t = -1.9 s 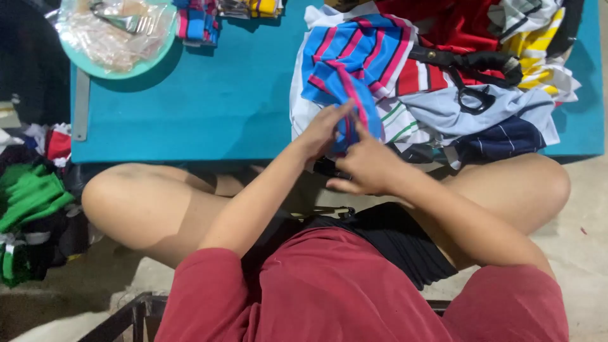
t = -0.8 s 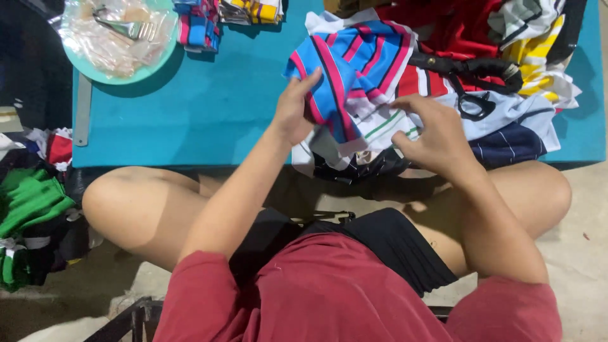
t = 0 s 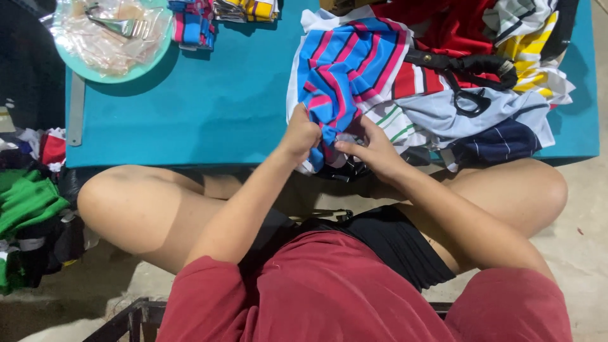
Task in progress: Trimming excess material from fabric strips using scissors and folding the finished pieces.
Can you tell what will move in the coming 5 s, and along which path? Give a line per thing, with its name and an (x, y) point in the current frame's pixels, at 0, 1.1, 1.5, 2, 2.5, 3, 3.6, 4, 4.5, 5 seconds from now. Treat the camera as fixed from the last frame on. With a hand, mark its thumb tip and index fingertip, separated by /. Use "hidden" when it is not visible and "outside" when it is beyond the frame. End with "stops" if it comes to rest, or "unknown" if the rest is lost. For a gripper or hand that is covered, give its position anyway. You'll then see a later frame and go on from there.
blue and pink striped fabric: (350, 74) (364, 83) (361, 85) (362, 67) (358, 70) (352, 72) stops
large black scissors: (454, 65) (454, 65) (454, 65) (453, 61) (483, 78) (389, 117) (301, 162) (284, 184) (250, 176) (263, 179)
left hand: (318, 139)/(327, 120) (365, 25)/(359, 4) (331, 58)/(336, 55) (351, 102)/(353, 103) (336, 138)/(342, 105) (376, 180)/(365, 182) (282, 123)/(300, 121) (271, 122)/(279, 129) (229, 124)/(218, 127) (255, 125)/(239, 124)
right hand: (334, 146)/(338, 118) (380, 92)/(385, 94) (376, 116)/(391, 111) (435, 74)/(439, 44) (473, 88)/(484, 64) (382, 118)/(398, 94) (303, 168)/(304, 152) (283, 190)/(278, 171) (289, 207)/(279, 177) (289, 222)/(267, 194)

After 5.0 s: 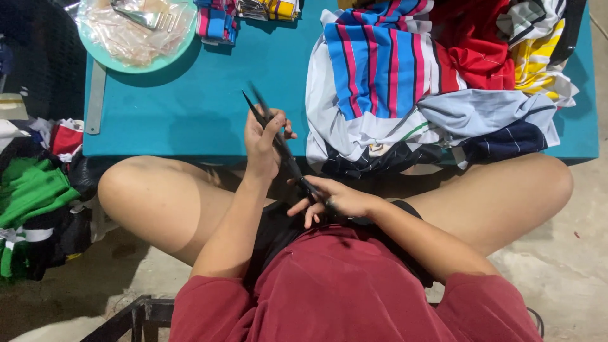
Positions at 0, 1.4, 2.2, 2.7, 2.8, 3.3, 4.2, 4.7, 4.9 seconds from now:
large black scissors: (291, 163) (323, 138) (427, 111) (391, 144) (388, 150) (402, 143) (401, 106) (467, 106) (467, 103)
left hand: (281, 113)/(264, 113) (289, 101)/(299, 98) (338, 87)/(339, 85) (335, 87)/(334, 91) (335, 100)/(331, 97) (353, 90)/(356, 72) (371, 109)/(372, 82) (343, 118)/(356, 100) (347, 113)/(365, 99)
right hand: (310, 210)/(288, 183) (339, 182)/(322, 147) (404, 149)/(415, 115) (397, 174)/(380, 147) (395, 180)/(378, 152) (394, 171)/(399, 141) (393, 125)/(394, 109) (419, 114)/(456, 103) (420, 131)/(451, 113)

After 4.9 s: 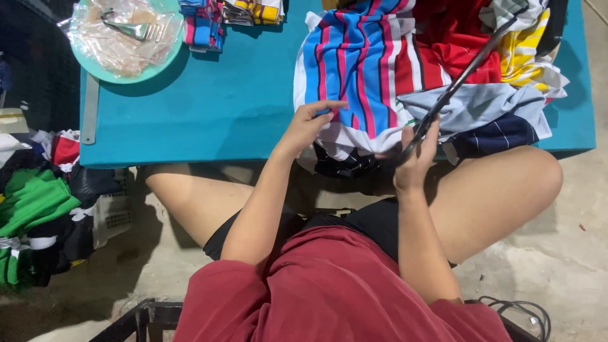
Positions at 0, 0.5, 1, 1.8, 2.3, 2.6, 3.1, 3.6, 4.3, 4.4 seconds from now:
blue and pink striped fabric: (355, 68) (355, 52) (356, 53) (354, 54) (350, 56) stops
large black scissors: (447, 97) (396, 152) (357, 182) (353, 169) (348, 160) stops
left hand: (331, 112)/(348, 97) (340, 81)/(342, 53) (343, 86)/(338, 51) (339, 96)/(335, 49) (342, 110)/(339, 56) (341, 109)/(338, 56) (344, 117)/(341, 60) stops
right hand: (403, 126)/(435, 106) (413, 194)/(393, 150) (373, 222)/(356, 180) (365, 218)/(352, 170) (351, 209)/(351, 165) (345, 207)/(352, 167) (351, 210)/(353, 166) (341, 206)/(354, 165) stops

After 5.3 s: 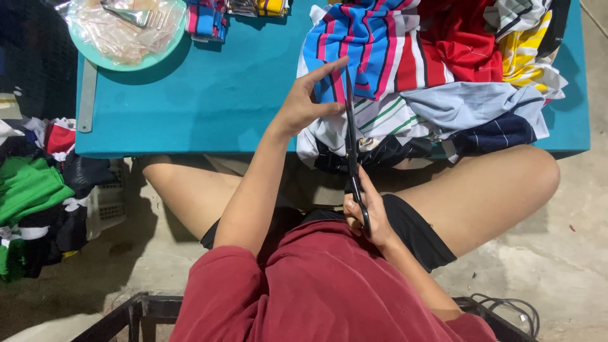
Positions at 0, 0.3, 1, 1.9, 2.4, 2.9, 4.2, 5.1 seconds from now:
left hand: (347, 106)/(347, 61) (349, 113)/(346, 57) (349, 120)/(347, 58) (345, 105)/(345, 58) (351, 114)/(345, 53) (349, 108)/(346, 56) (349, 113)/(345, 57) (349, 113)/(345, 57)

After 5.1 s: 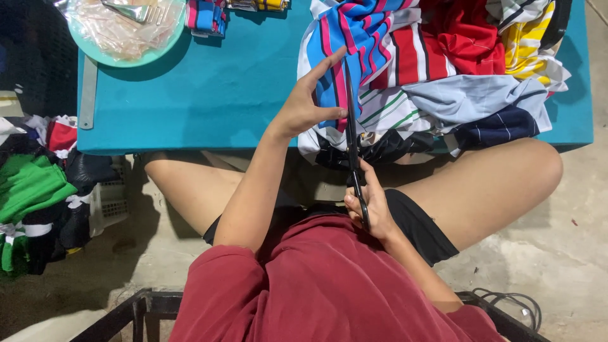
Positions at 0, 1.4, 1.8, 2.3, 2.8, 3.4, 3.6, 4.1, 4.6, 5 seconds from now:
left hand: (350, 108)/(346, 52) (347, 111)/(342, 53) (347, 113)/(344, 54) (343, 104)/(340, 55) (348, 111)/(342, 53) (342, 93)/(342, 54) (349, 108)/(344, 52) (349, 113)/(342, 54) (340, 95)/(339, 56) (347, 110)/(342, 56)

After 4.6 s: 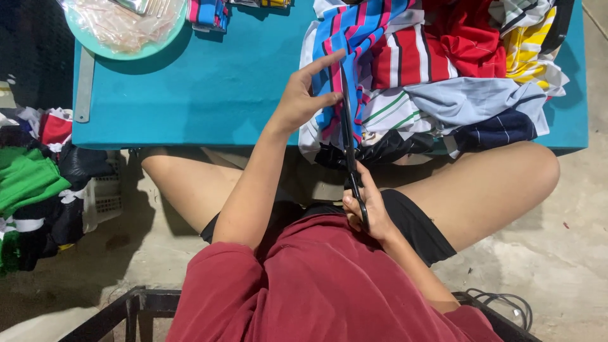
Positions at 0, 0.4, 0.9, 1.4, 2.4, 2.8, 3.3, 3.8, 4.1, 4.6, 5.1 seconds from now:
left hand: (343, 93)/(344, 53) (351, 109)/(347, 54) (343, 90)/(344, 56) (350, 113)/(345, 54) (350, 107)/(345, 54) (351, 107)/(342, 53) (353, 108)/(344, 53) (350, 101)/(346, 55) (352, 107)/(344, 57) (352, 108)/(343, 58) (352, 112)/(341, 58)

